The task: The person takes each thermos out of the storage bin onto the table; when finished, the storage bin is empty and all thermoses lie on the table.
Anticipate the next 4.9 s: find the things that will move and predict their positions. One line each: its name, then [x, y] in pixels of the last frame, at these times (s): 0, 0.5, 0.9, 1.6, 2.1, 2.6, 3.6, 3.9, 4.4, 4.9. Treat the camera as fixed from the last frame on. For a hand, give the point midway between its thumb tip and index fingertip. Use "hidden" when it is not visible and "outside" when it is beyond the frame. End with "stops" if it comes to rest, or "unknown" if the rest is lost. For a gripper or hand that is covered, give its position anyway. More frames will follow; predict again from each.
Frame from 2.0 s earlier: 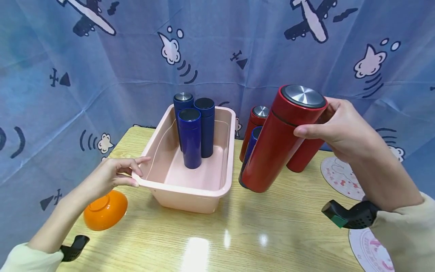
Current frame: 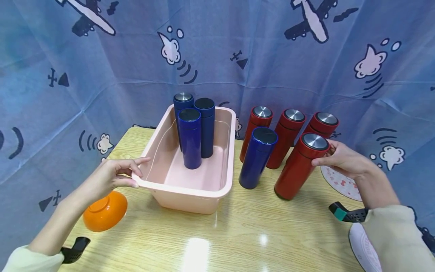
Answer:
red thermos with silver lid: [300, 167] [289, 162] [285, 160] stops
right hand: [315, 155] [304, 150] [301, 149] [302, 149] [301, 150] [304, 154] [314, 154] [322, 155] [335, 156] [322, 151]

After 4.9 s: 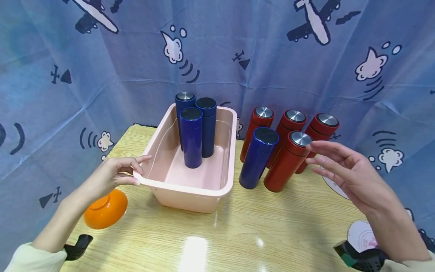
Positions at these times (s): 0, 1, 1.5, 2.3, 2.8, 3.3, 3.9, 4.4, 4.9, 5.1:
right hand: [323, 151] [212, 102] [204, 98] [202, 104] [205, 107] [213, 110] [207, 111] [203, 115] [202, 120] [201, 121]

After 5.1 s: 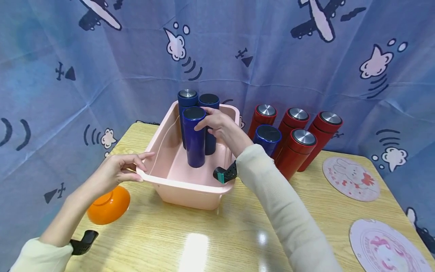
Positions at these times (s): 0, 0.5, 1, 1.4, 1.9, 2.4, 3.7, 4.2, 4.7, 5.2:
glossy royal blue thermos: [195, 138] [195, 137] [196, 137] [196, 138] [197, 126] [199, 123] [243, 108] [277, 117] [296, 136] [307, 147]
right hand: [204, 118] [203, 122] [202, 122] [199, 118] [199, 102] [202, 99] [254, 76] [295, 91] [314, 114] [328, 130]

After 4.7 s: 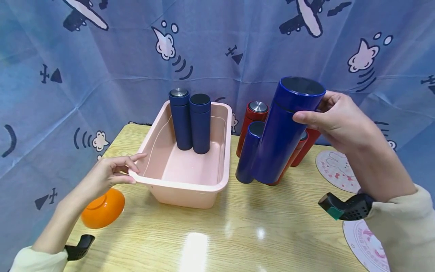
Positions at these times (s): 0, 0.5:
glossy royal blue thermos: [285, 131] [297, 143]
right hand: [302, 109] [316, 124]

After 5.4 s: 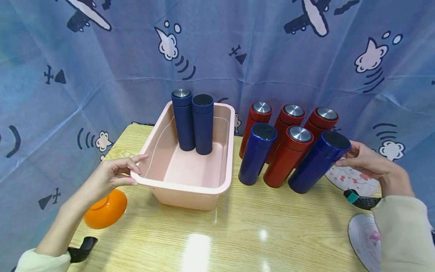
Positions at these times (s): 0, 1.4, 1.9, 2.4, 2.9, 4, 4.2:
right hand: [340, 156] [372, 133] [328, 104] [272, 85] [234, 90] [213, 110] [215, 110]

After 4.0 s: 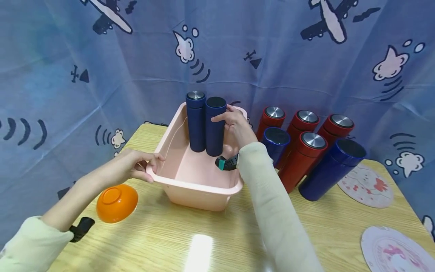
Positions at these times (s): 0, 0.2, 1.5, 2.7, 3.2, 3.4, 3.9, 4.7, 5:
matte navy thermos with black lid: [215, 127] [215, 127] [216, 136] [217, 135] [225, 135] [227, 132] [236, 122] [272, 116] [290, 123]
right hand: [226, 112] [228, 113] [221, 120] [224, 116] [230, 114] [233, 110] [246, 98] [288, 92] [310, 103]

